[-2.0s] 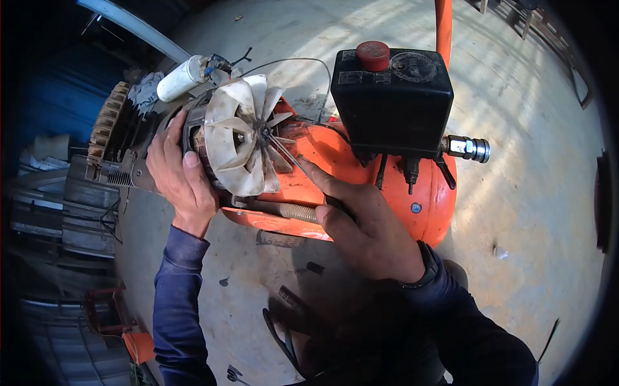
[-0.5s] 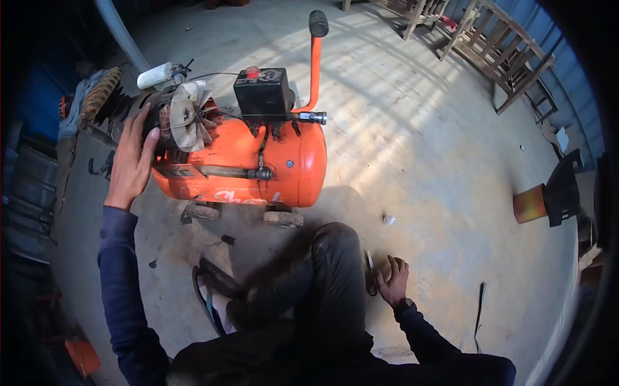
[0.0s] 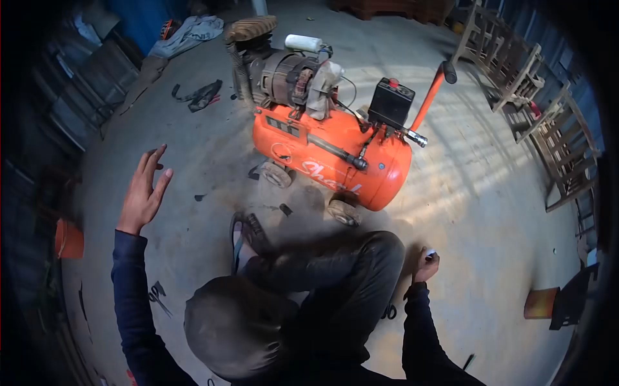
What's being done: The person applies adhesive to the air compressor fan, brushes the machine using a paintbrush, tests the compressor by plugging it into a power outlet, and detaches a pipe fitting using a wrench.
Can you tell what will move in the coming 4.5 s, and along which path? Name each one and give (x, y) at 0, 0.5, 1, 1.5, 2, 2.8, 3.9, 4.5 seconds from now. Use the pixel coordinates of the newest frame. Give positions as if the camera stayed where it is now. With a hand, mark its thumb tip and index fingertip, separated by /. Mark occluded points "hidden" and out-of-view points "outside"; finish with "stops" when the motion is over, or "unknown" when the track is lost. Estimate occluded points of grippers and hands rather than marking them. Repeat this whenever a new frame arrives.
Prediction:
small white glue bottle: (430, 255) (426, 182) (255, 102) (224, 56) (300, 89) (302, 80) (302, 76) (296, 82)
left hand: (169, 170)/(163, 146) (144, 161)/(139, 147) (184, 136)/(183, 126) (165, 130)/(167, 123) (202, 94)/(206, 88) (222, 134)/(222, 124) (228, 134)/(227, 124) (231, 133)/(230, 124)
right hand: (425, 247)/(428, 251) (420, 179)/(422, 166) (251, 101)/(259, 102) (222, 60)/(236, 54) (293, 95)/(290, 102) (308, 86)/(292, 92) (310, 83)/(301, 84) (304, 92)/(290, 95)

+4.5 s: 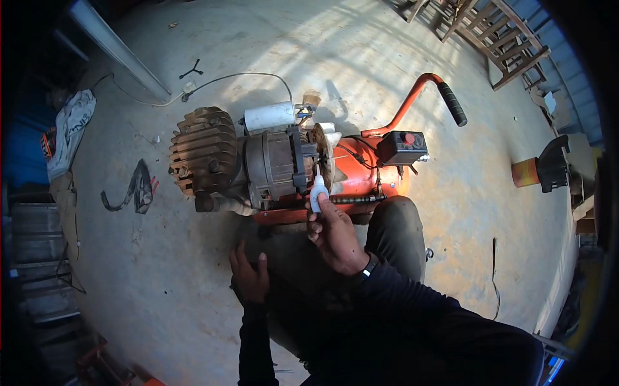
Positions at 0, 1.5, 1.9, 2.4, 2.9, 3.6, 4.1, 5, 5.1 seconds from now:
small white glue bottle: (318, 193) (433, 229) (429, 224) stops
left hand: (261, 255)/(243, 242) (264, 263)/(248, 254) (281, 245)/(276, 232) (247, 271)/(243, 264) (285, 341)/(279, 341) (298, 349)/(291, 348) (218, 287)/(201, 290) (206, 258)/(183, 271) (207, 258)/(184, 272)
right hand: (328, 194)/(314, 204) (425, 219)/(427, 224) (398, 277)/(400, 272) (400, 253)/(398, 254) (389, 235)/(386, 231) (387, 238)/(387, 231) (398, 249)/(402, 248) (245, 163)/(258, 155) (232, 151)/(242, 140)

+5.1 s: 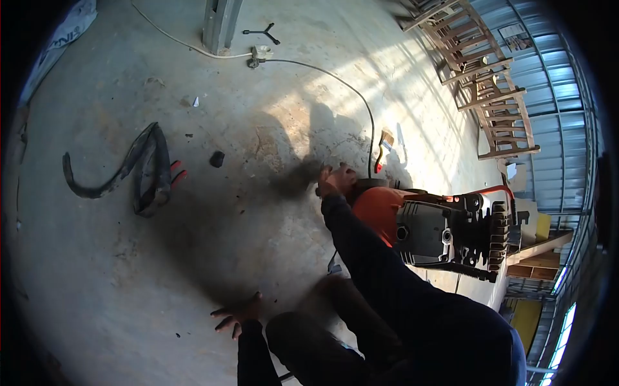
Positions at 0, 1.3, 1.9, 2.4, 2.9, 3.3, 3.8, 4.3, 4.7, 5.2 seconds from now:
red-handled paintbrush: (383, 151) (341, 134) (471, 303) (477, 262) (472, 252) (491, 262) (491, 259) (468, 279) (487, 258) (516, 266)
left hand: (255, 293)/(214, 310) (271, 295)/(245, 276) (249, 330)/(228, 313) (261, 371)/(234, 364) (309, 374)/(294, 363) outside/(344, 379) (365, 383)/(355, 377) (381, 375)/(372, 368) (383, 374)/(376, 367) (385, 368)/(383, 360)
right hand: (328, 170)/(345, 163) (338, 146)/(344, 149) (474, 308)/(473, 303) (481, 266)/(481, 262) (475, 255)/(471, 255) (499, 266)/(494, 264) (495, 262)/(491, 260) (471, 281)/(469, 278) (486, 262)/(484, 260) (516, 274)/(514, 270)

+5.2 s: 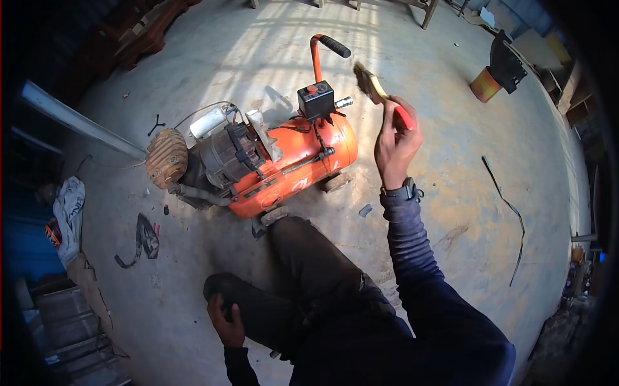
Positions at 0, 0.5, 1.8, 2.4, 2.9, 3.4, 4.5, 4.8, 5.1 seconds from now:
red-handled paintbrush: (381, 95) (253, 160) (222, 158) (221, 159) (246, 146) (257, 162) (270, 154) (287, 163) (272, 133)
left hand: (235, 306)/(220, 294) (236, 309)/(221, 297) (242, 315)/(227, 303) (244, 316)/(228, 304) (244, 309)/(229, 296) (248, 310)/(233, 298) (247, 307)/(232, 295) (248, 310)/(232, 298) (249, 312)/(234, 300)
right hand: (375, 107)/(373, 105) (264, 160)/(262, 155) (243, 158)/(223, 157) (234, 169)/(225, 161) (235, 100)/(241, 103) (256, 146)/(263, 144) (266, 143)/(271, 145) (272, 159)/(276, 156) (265, 128)/(274, 118)

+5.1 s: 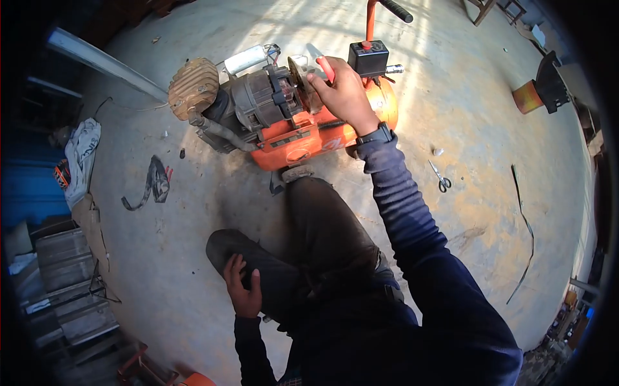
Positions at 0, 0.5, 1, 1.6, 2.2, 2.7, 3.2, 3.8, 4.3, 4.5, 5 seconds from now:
red-handled paintbrush: (319, 77) (314, 95) (321, 115) (312, 76) (317, 70) (318, 102) (302, 54) (318, 98) (335, 105) (306, 57) (306, 73)
right hand: (313, 71)/(323, 63) (309, 103)/(315, 87) (325, 122)/(323, 104) (317, 82)/(306, 68) (324, 70)/(318, 57) (328, 109)/(316, 88) (311, 61)/(305, 54) (322, 104)/(314, 92) (333, 112)/(336, 103) (300, 55)/(305, 48) (299, 76)/(307, 70)

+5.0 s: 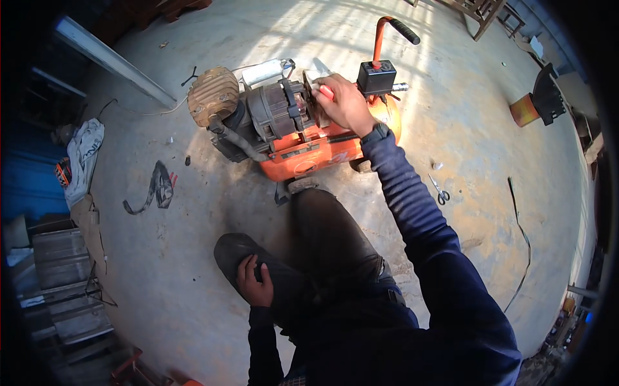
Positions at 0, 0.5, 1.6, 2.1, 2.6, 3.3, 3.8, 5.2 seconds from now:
red-handled paintbrush: (321, 90) (322, 76) (313, 81) (359, 153) (307, 68) (329, 78) (313, 86) (322, 133)
right hand: (315, 92)/(322, 86) (314, 70)/(322, 68) (313, 82)/(319, 76) (329, 141)/(336, 139) (300, 74)/(311, 72) (322, 74)/(331, 79) (309, 86)/(314, 81) (333, 138)/(335, 120)

